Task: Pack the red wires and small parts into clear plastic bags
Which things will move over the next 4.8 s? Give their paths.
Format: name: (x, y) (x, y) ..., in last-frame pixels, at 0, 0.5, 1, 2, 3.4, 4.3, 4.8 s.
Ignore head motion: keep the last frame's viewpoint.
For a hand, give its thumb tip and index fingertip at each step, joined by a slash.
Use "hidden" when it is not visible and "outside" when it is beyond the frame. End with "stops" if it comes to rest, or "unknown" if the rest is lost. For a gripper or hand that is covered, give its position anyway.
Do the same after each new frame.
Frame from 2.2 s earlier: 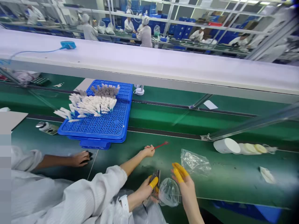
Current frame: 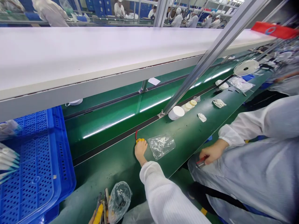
bundle of red wires: (136, 137) (135, 153) (136, 156) (157, 167) (228, 169) outside outside
bunch of metal tools: hidden hidden (106, 216) (129, 220) (248, 184) hidden hidden
open clear bag of small parts: hidden hidden (121, 205) (136, 203) (234, 180) hidden hidden
right hand: (136, 142)/(137, 142) (135, 156)/(135, 157) (136, 157)/(134, 160) (159, 171)/(158, 176) (230, 176)/(220, 176) outside unknown

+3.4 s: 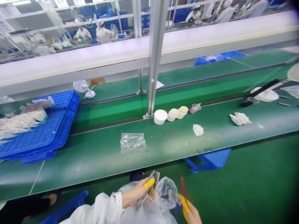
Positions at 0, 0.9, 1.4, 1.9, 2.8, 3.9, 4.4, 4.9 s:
bundle of red wires: (184, 190) outside outside outside outside outside outside outside
bunch of metal tools: (149, 187) hidden hidden outside outside outside outside outside
open clear bag of small parts: (166, 193) hidden hidden outside outside outside outside outside
right hand: (170, 190)/(167, 189) outside unknown

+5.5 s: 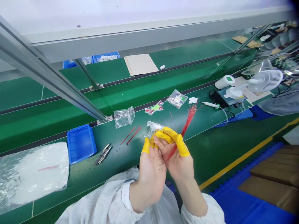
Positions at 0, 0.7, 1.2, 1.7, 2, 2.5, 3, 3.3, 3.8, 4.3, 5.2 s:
bundle of red wires: (181, 135) (204, 126) (203, 116) (201, 114) (198, 114) (201, 112) (206, 111) (215, 104) (269, 79) (272, 78) (260, 82)
left hand: (150, 142)/(157, 135) (193, 130)/(196, 136) (210, 118)/(208, 128) (199, 117)/(198, 124) (190, 120)/(193, 123) (190, 122)/(191, 119) (204, 116)/(202, 120) (218, 111)/(214, 116) (262, 98)/(259, 94) (270, 101)/(262, 93) (251, 99)/(249, 96)
right hand: (179, 136)/(166, 131) (199, 128)/(188, 125) (201, 118)/(192, 123) (200, 115)/(196, 118) (199, 114)/(194, 117) (205, 112)/(199, 115) (207, 110)/(202, 115) (215, 106)/(211, 111) (258, 87)/(258, 89) (266, 84)/(263, 85) (253, 89)/(252, 89)

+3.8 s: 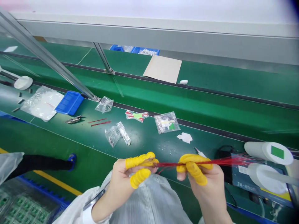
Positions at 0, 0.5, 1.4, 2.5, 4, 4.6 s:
bundle of red wires: (201, 163) (210, 167) (201, 160) (177, 161) (179, 149) (176, 146)
left hand: (151, 173)/(154, 164) (166, 190)/(161, 167) (160, 167)/(158, 160) (160, 168)/(161, 174) (126, 143)/(129, 137) (130, 139)/(130, 138)
right hand: (185, 162)/(181, 164) (194, 166)/(190, 164) (183, 160)/(180, 158) (159, 169)/(159, 165) (167, 156)/(165, 154) (166, 151)/(166, 151)

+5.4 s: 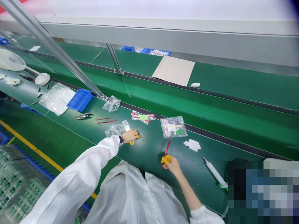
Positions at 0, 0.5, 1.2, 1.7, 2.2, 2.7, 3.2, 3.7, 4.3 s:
bundle of red wires: (166, 152) (158, 145) (149, 152) (148, 150) stops
narrow clear plastic bag with label: (128, 132) (128, 128) (99, 167) (4, 220) outside outside (37, 209) (57, 193) (40, 212)
left hand: (135, 143)/(136, 139) (132, 138)/(138, 131) (113, 161)/(118, 162) (74, 206)/(78, 204) (69, 209)/(70, 222) (75, 201)/(90, 203) (91, 194)/(96, 195) (95, 189)/(99, 193) (96, 219)/(98, 183)
right hand: (160, 155)/(162, 161) (159, 153)/(161, 153) (146, 164)/(150, 160) (63, 212)/(76, 191) outside/(70, 223) outside (92, 205)/(91, 206) (100, 195)/(103, 194) (92, 194)/(102, 191)

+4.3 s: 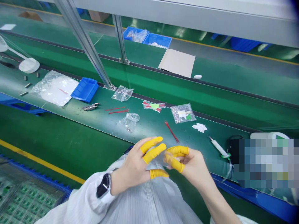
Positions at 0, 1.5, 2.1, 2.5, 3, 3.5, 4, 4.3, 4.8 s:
bundle of red wires: (171, 131) (171, 131) (171, 132) (169, 133) (175, 128) (177, 125) (178, 127) (186, 125) (281, 135)
narrow clear plastic bag with label: (161, 159) (162, 156) (160, 150) (158, 146) (168, 141) (175, 138) (174, 136) (182, 141) (192, 147)
left hand: (170, 177)/(164, 150) (162, 159)/(166, 150) (161, 153)/(162, 144) (161, 149)/(160, 144) (175, 140)/(174, 138) (182, 139)/(184, 137) (186, 136)/(185, 138) (194, 143)/(192, 144) (189, 153)/(197, 140)
right hand: (163, 158)/(165, 158) (177, 165)/(176, 157) (175, 138)/(177, 137) (173, 139)/(175, 138) (175, 137)/(172, 139) (185, 143)/(177, 142) (196, 141)/(187, 140) (185, 148)/(185, 149) (245, 138)/(246, 135)

